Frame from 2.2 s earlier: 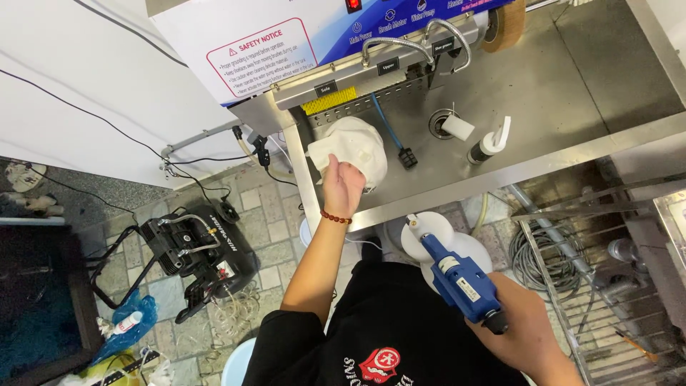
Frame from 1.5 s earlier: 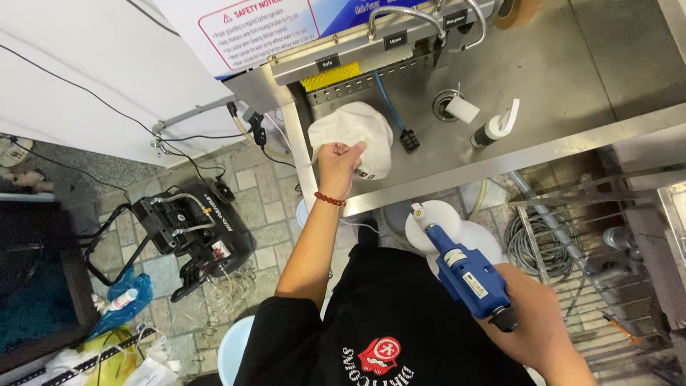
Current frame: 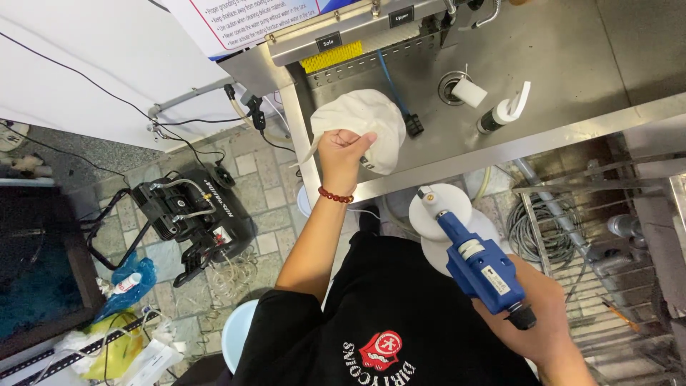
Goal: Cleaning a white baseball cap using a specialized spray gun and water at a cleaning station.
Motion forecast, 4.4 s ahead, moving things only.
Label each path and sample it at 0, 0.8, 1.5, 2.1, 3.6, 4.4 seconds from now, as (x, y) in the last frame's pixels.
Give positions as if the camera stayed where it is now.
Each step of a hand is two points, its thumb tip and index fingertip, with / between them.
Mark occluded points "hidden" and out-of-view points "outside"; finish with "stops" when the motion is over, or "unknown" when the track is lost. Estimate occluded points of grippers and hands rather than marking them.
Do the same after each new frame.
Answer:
left hand: (373, 137)/(357, 151) (375, 138)/(359, 152) (376, 140)/(360, 156) (352, 125)/(350, 130) (353, 130)/(343, 143) (352, 129)/(353, 136)

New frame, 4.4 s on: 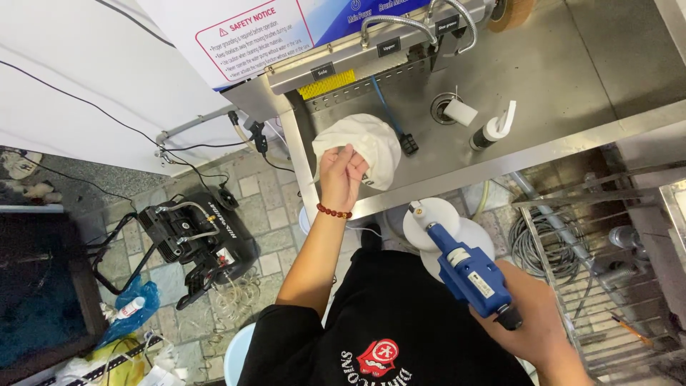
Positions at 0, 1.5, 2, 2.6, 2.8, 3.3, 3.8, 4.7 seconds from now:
white baseball cap: (361, 147) (356, 156) (365, 163) (371, 168) (371, 165) (371, 161) (352, 167) (354, 165)
left hand: (347, 145)/(348, 152) (356, 159)/(343, 175) (364, 166)/(348, 176) (370, 173)/(353, 182) (372, 174)/(362, 177) (372, 166)/(370, 158) (347, 146)/(341, 145) (325, 147)/(330, 160)

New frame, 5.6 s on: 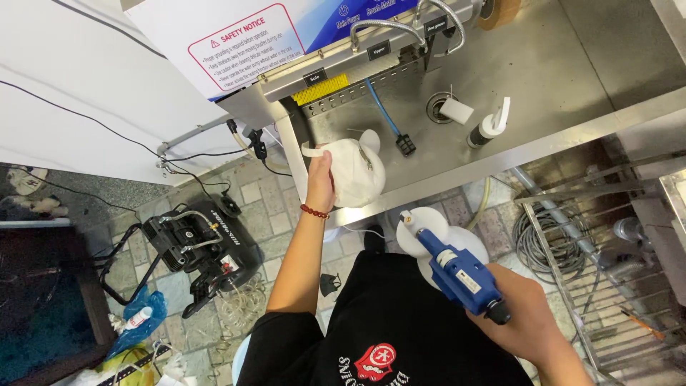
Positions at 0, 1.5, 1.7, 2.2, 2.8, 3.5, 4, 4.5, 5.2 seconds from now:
left hand: (325, 152)/(335, 142) (348, 162)/(345, 157) (348, 162)/(345, 158) (349, 161)/(347, 160) (350, 163)/(348, 162) (349, 164)/(348, 163) (350, 164)/(348, 164) (351, 165)/(349, 169) (352, 167)/(350, 170)

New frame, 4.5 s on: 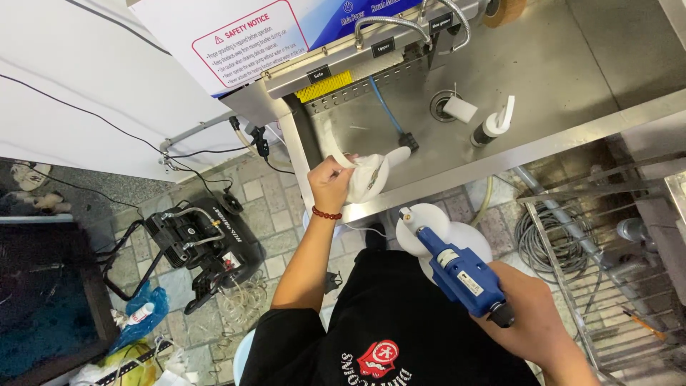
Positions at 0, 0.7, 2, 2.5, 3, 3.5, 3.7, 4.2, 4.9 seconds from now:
white baseball cap: (368, 176) (367, 177) (387, 153) (381, 167) (376, 163) (375, 162) (373, 163) (374, 164) (374, 168)
blue spray gun with white bottle: (459, 273) (457, 266) (463, 269) (461, 275) (473, 268) (473, 263) (470, 266) (466, 267) (465, 259)
left hand: (352, 164)/(350, 168) (353, 166)/(351, 169) (354, 155)/(346, 159) (347, 152)/(341, 157) (343, 151)/(336, 159) stops
right hand: (471, 308)/(473, 277) (468, 305)/(472, 277) (473, 307)/(477, 276) (471, 311)/(472, 281) (479, 305)/(484, 268) (479, 303)/(486, 268) (476, 304)/(480, 271) (474, 304)/(476, 277) (472, 299)/(478, 268)

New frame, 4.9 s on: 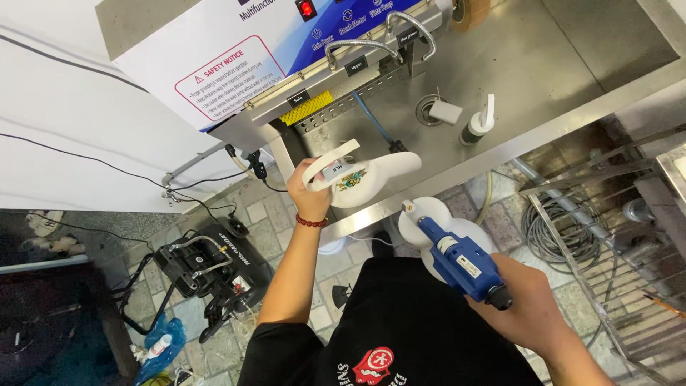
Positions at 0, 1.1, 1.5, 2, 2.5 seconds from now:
white baseball cap: (362, 180) (348, 167) (353, 168) (345, 169) (335, 174)
blue spray gun with white bottle: (459, 261) (451, 271) (452, 273) (454, 265) (491, 245)
left hand: (329, 169)/(321, 177) (308, 157)/(337, 148) (313, 162)/(345, 151) (303, 160)/(337, 144) (300, 149)/(326, 146)
right hand: (470, 300)/(472, 268) (466, 310)/(465, 281) (467, 310)/(463, 278) (468, 301)/(467, 268) (490, 281)/(500, 259)

